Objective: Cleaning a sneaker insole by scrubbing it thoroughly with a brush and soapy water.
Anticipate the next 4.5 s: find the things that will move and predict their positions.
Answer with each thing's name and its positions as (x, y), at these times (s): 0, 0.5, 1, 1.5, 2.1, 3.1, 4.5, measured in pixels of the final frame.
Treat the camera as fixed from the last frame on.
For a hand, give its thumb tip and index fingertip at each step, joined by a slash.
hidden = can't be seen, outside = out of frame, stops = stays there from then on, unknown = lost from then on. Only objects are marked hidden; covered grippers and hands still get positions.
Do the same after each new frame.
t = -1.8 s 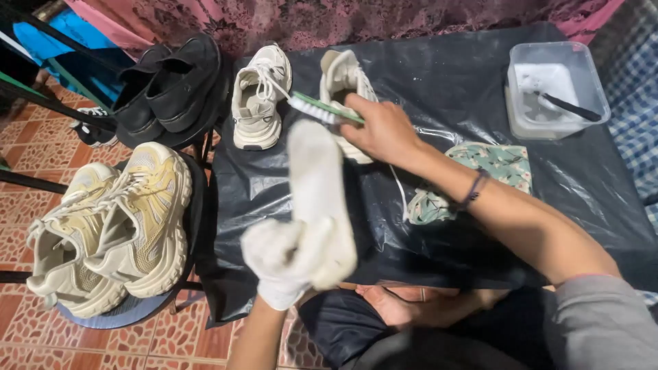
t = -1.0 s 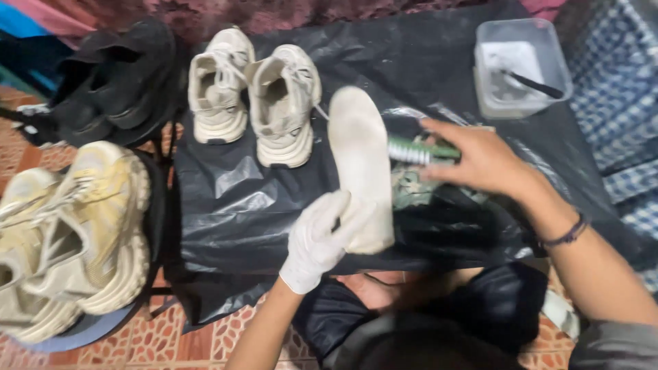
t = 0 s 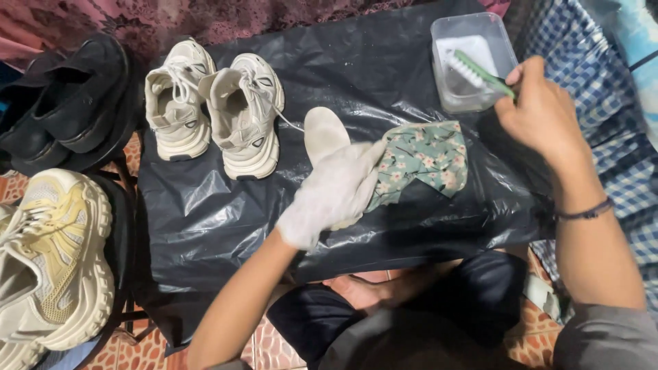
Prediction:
white insole: (329, 149) (329, 149) (329, 149) (329, 149) (329, 149) (329, 149) (317, 180)
green floral cloth: (416, 162) (420, 162) (424, 166) (438, 140) (409, 93) (344, 80) (360, 76)
left hand: (380, 170)/(392, 141) (428, 150)/(400, 137) (432, 149)/(425, 135) (418, 150)/(419, 117) (395, 114)/(370, 48) (379, 144)/(370, 107) (320, 242)/(319, 226)
right hand: (504, 97)/(517, 81) (476, 97)/(481, 85) (459, 143)/(466, 136) (504, 85)/(505, 84) (457, 17)/(466, 12) (328, 28)/(338, 3) (514, 69)/(517, 63)

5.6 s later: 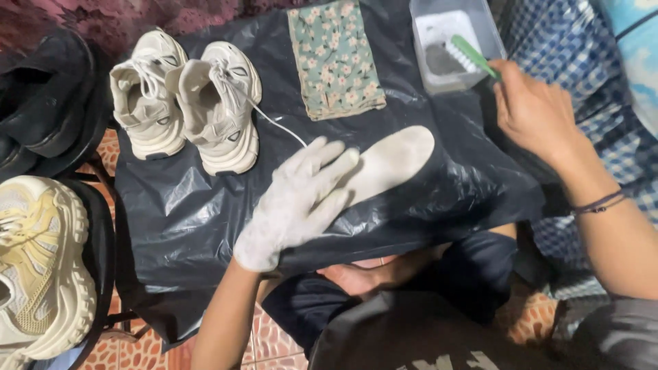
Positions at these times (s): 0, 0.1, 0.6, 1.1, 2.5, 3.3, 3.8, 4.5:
green scrub brush: (474, 58) (479, 51) (500, 44) (396, 151) (399, 138) (394, 152) (407, 131) (394, 153)
left hand: (347, 189)/(355, 158) (363, 178)/(374, 145) (382, 157)/(391, 144) (384, 182)/(371, 130) (384, 183)/(374, 119) (383, 182)/(373, 117) (388, 183)/(381, 112) (383, 180)/(382, 121)
right hand: (499, 89)/(496, 65) (502, 82)/(499, 58) (508, 82)/(507, 67) (418, 174)/(407, 158) (417, 159)/(418, 156) (419, 176)/(405, 161) (417, 152)/(424, 149) (406, 171)/(409, 160)

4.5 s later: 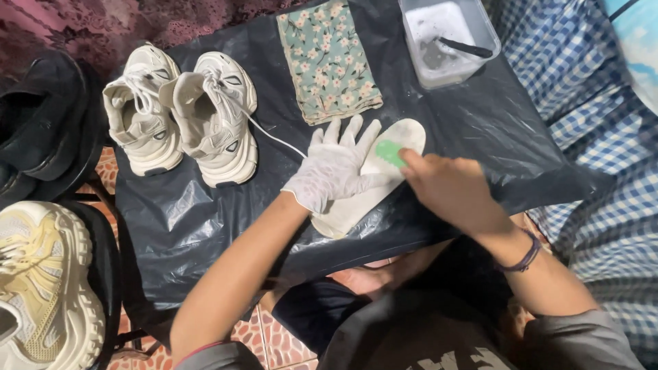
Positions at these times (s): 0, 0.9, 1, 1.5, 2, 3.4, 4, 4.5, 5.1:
white insole: (370, 181) (373, 205) stops
green scrub brush: (394, 154) (389, 185) (390, 177) (412, 151) (386, 184) (376, 176) (376, 177) (391, 148) (390, 149)
left hand: (384, 183)/(379, 123) (362, 209)/(396, 136) (366, 212)/(395, 136) (370, 217)/(393, 132) (374, 220)/(392, 130) (375, 211)/(374, 121) stops
right hand: (407, 171)/(409, 160) (405, 199)/(391, 181) (412, 185)/(402, 167) (427, 171)/(431, 162) (404, 206)/(395, 185) (396, 202)/(394, 190) (388, 200)/(393, 187) (407, 167)/(396, 145) (403, 166)/(394, 145)

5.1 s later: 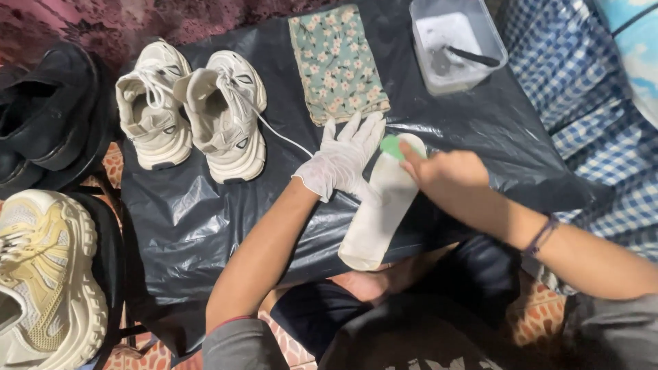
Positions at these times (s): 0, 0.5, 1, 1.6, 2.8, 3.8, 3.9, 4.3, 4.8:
green scrub brush: (397, 149) (379, 174) (397, 145) (407, 152) (393, 166) (404, 153) (399, 161) (391, 177) (409, 153)
left hand: (378, 209)/(382, 123) (375, 206)/(382, 122) (378, 209)/(382, 123) (377, 209)/(382, 124) (383, 212)/(382, 126) (385, 217)/(397, 122) (384, 221)/(404, 129) (383, 216)/(403, 136) (384, 216)/(400, 139)
right hand: (409, 166)/(400, 145) (397, 194)/(392, 174) (408, 163)/(399, 141) (421, 176)/(435, 178) (417, 187)/(416, 183) (414, 165)/(409, 151) (409, 176)/(406, 164) (411, 194)/(398, 174) (418, 171)/(430, 169)

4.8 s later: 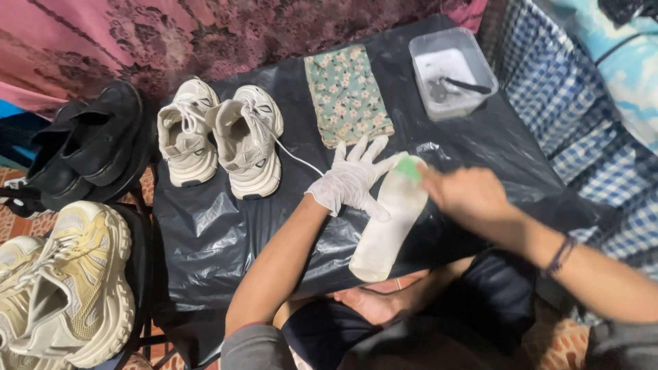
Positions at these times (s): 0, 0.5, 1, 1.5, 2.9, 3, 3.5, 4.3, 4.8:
green scrub brush: (412, 170) (411, 200) (411, 190) (420, 170) (480, 76) (473, 78) (464, 85) (468, 75) (467, 79)
left hand: (389, 226)/(403, 156) (388, 226)/(402, 155) (389, 229)/(408, 156) (405, 218)/(409, 157) (412, 217)/(410, 149) (411, 216)/(411, 148) (413, 216)/(421, 152) stops
right hand: (421, 185)/(433, 184) (424, 217)/(434, 213) (430, 210)/(422, 192) (427, 180)/(420, 163) (501, 89)/(489, 74) (490, 81)/(481, 72) (484, 86)/(479, 84) (497, 79)/(485, 75) (495, 96)/(478, 83)

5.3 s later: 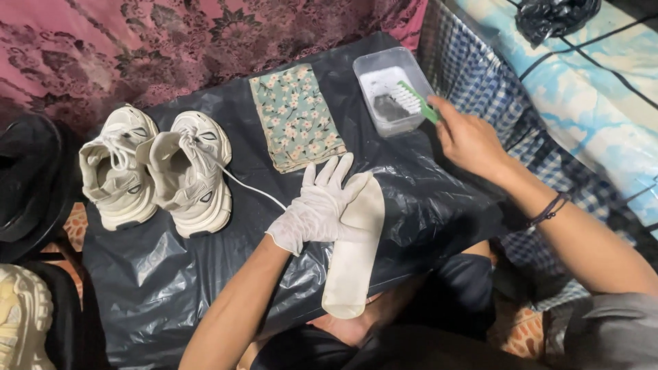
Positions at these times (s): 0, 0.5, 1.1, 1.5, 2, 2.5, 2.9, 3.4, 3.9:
green scrub brush: (416, 102) (417, 102) (425, 101) (414, 122) (381, 206) (370, 208) (374, 210) (373, 192) (370, 185)
left hand: (370, 246)/(368, 175) (370, 241)/(380, 182) (367, 254)/(378, 186) (366, 251)/(374, 181) (364, 243)/(367, 176) (363, 243)/(365, 171) (366, 244)/(362, 173) (361, 240)/(358, 170) (358, 240)/(355, 167)
right hand: (441, 125)/(430, 99) (441, 124)/(430, 99) (453, 114)/(439, 101) (441, 142)/(426, 124) (395, 218)/(399, 210) (391, 232)/(382, 222) (396, 232)/(388, 225) (391, 211)/(377, 189) (388, 208)/(375, 186)

